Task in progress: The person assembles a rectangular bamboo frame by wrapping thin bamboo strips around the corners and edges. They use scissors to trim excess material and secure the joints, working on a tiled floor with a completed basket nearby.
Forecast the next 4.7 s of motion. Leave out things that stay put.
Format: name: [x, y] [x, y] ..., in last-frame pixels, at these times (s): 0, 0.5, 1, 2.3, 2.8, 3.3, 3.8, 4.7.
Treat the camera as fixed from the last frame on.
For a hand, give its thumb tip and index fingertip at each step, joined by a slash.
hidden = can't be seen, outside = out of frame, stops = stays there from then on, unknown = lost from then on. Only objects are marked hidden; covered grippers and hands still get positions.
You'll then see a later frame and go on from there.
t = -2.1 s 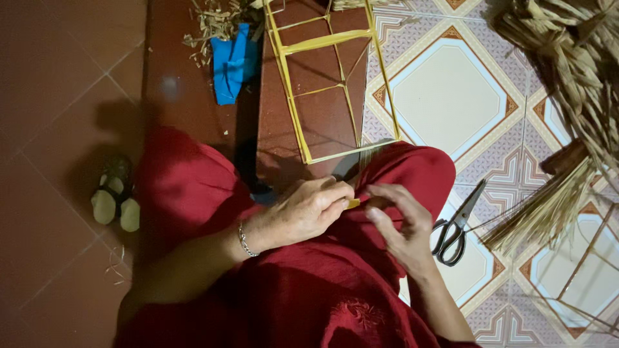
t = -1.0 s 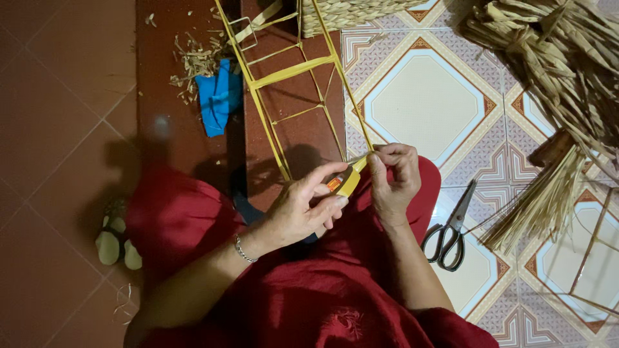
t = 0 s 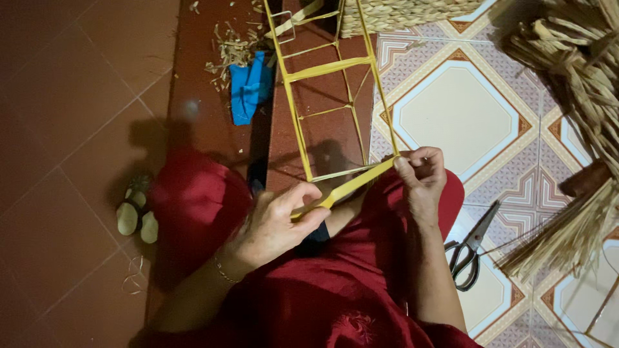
yellow rectangular box frame: [331, 83] [330, 81] [329, 81] [328, 69] [332, 74] [330, 77] [331, 78] [326, 80]
roll of yellow tape: [308, 208] hidden hidden [306, 158] [293, 177] stops
left hand: [326, 211]/[316, 196] [309, 179]/[288, 177] [306, 184]/[309, 176] [314, 168]/[312, 151] [326, 80]/[338, 63] [345, 70]/[339, 82] [355, 75]/[355, 71] [324, 72]/[319, 74]
right hand: [398, 159]/[414, 158] [398, 160]/[411, 158] [391, 168]/[389, 159] [389, 161]/[395, 131] [398, 158]/[385, 148] [399, 163]/[374, 154] stops

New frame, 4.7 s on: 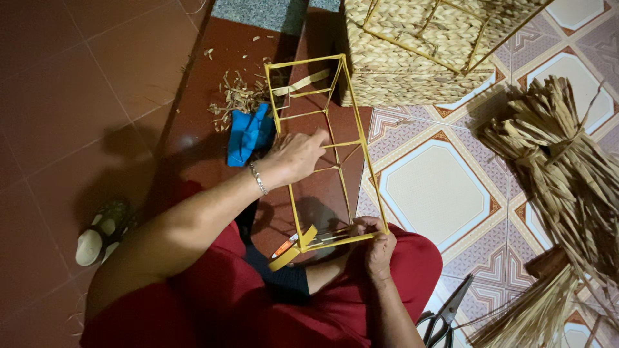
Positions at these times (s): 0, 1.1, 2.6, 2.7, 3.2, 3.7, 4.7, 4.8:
yellow rectangular box frame: [323, 153] [326, 127] [317, 123] [317, 123] [317, 123] [317, 123] [323, 123] [323, 123]
black-handled scissors: [445, 316] [445, 316] [449, 303] [415, 299] [333, 275] [327, 268] [425, 292] [447, 297]
left hand: [323, 147]/[317, 147] [314, 147]/[318, 133] [299, 203]/[297, 201] [299, 205]/[297, 202] [300, 205]/[297, 203] [302, 206]/[298, 204] [306, 228]/[301, 229] [309, 227]/[304, 228]
right hand: [385, 235]/[359, 222] [417, 219]/[414, 203] [470, 314]/[444, 296] [434, 305]/[414, 286] [362, 298]/[334, 277] [358, 287]/[330, 256] [422, 296]/[440, 277] [442, 300]/[460, 288]

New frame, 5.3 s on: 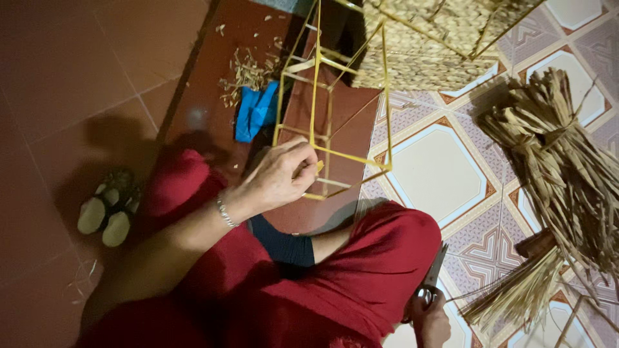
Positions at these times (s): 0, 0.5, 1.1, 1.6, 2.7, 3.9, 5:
yellow rectangular box frame: [334, 102] [304, 156] [390, 125] [391, 115] [391, 115] [389, 116] [377, 120]
roll of yellow tape: hidden hidden hidden [308, 160] [303, 172] hidden hidden
black-handled scissors: [429, 282] [430, 298] stops
left hand: [313, 165]/[308, 165] [348, 167]/[349, 158] [459, 128]/[455, 130] [324, 140]/[324, 137] [323, 190]/[328, 119] [355, 109]/[357, 114] [364, 125]/[350, 123]
right hand: [414, 297]/[432, 290] [400, 253]/[423, 227] [364, 199]/[365, 190] [404, 209]/[412, 211] [381, 150]/[389, 149] [419, 99]/[424, 97] [415, 102]/[413, 95]

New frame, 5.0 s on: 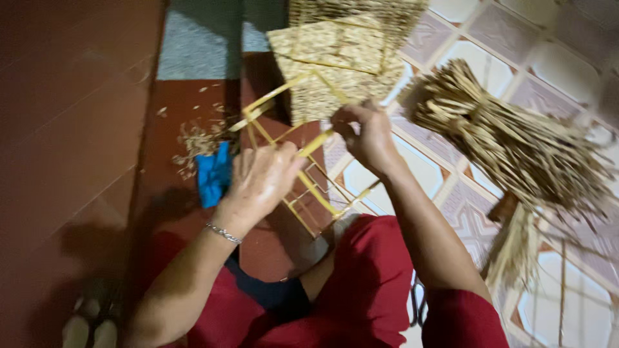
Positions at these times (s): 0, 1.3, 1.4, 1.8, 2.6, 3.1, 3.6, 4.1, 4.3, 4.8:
yellow rectangular box frame: [311, 150] [305, 161] [306, 160] [301, 160] [322, 140] stops
roll of yellow tape: hidden [262, 214] [267, 213] [282, 201] [303, 184] [291, 173] [287, 190] [289, 182] stops
black-handled scissors: [417, 298] hidden hidden hidden [423, 288] [427, 281] [417, 254] [342, 194] [331, 190] [323, 188]
left hand: [301, 158]/[289, 160] [283, 169]/[274, 171] [284, 168]/[276, 170] [277, 177]/[281, 167] [301, 157]/[302, 166] [293, 167]/[277, 141] [301, 163]/[295, 164] [298, 168]/[295, 167] stops
right hand: [339, 124]/[334, 120] [309, 143]/[321, 146] [305, 139]/[315, 141] [307, 159]/[309, 143] [414, 299]/[427, 292] [419, 296]/[442, 288] [414, 273]/[431, 241] [366, 222]/[368, 183] [357, 216]/[359, 178] [347, 211]/[347, 174]

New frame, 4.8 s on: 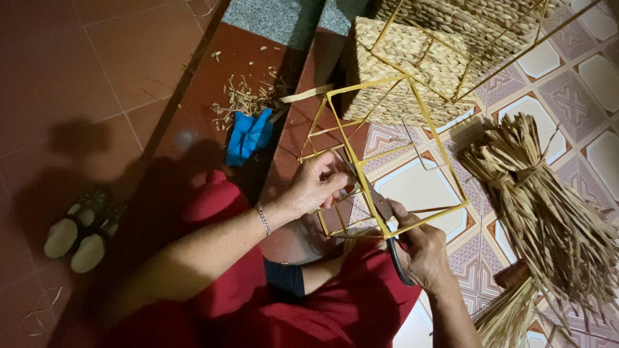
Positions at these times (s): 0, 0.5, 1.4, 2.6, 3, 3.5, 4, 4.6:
yellow rectangular box frame: [382, 155] [382, 155] [382, 155] [333, 142] [360, 164] [351, 165] stops
roll of yellow tape: [331, 189] [311, 214] [333, 206] [259, 159] [240, 159] [302, 192] [308, 180] [338, 155]
black-handled scissors: [389, 217] [399, 239] [413, 341] [432, 305] stops
left hand: [347, 176]/[343, 172] [346, 204]/[339, 201] [354, 180]/[350, 176] [266, 132]/[263, 133] [253, 141]/[249, 140] [321, 175]/[323, 178] [323, 171]/[326, 171] [336, 189]/[356, 162]
right hand: [379, 237]/[393, 200] [391, 266]/[409, 230] outside/[426, 346] [395, 180]/[414, 164] [353, 194]/[361, 179] [353, 196]/[362, 175] [340, 177]/[346, 175] [355, 183]/[352, 182]

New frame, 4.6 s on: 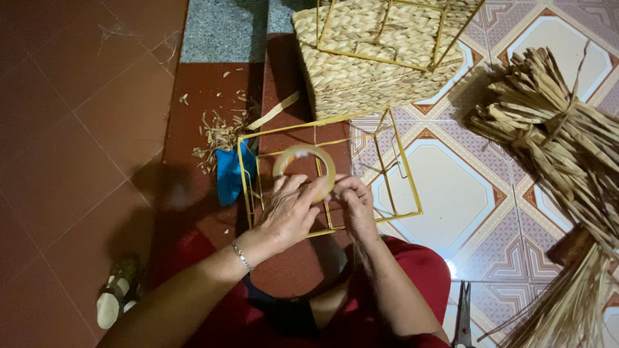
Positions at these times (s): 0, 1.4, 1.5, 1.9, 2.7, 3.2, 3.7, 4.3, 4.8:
yellow rectangular box frame: [327, 174] [327, 174] [327, 174] [327, 174] [327, 174] [329, 179] [318, 180] [315, 181] [306, 190]
roll of yellow tape: [304, 174] [313, 185] [325, 180] [327, 174] [320, 76] stops
left hand: [316, 211]/[325, 177] [319, 221]/[315, 206] [322, 216]/[315, 203] [324, 203]/[324, 197] [313, 106]/[319, 95] [319, 113]/[321, 95] [317, 240]/[309, 247] [315, 237]/[304, 243] [282, 141]/[277, 141]
right hand: [342, 192]/[338, 192] [330, 205]/[329, 192] [328, 208]/[328, 192] [327, 206]/[334, 188] [435, 167]/[436, 169] [406, 176]/[403, 173] [405, 173]/[398, 176] [390, 173]/[390, 175] [395, 180]/[394, 175]

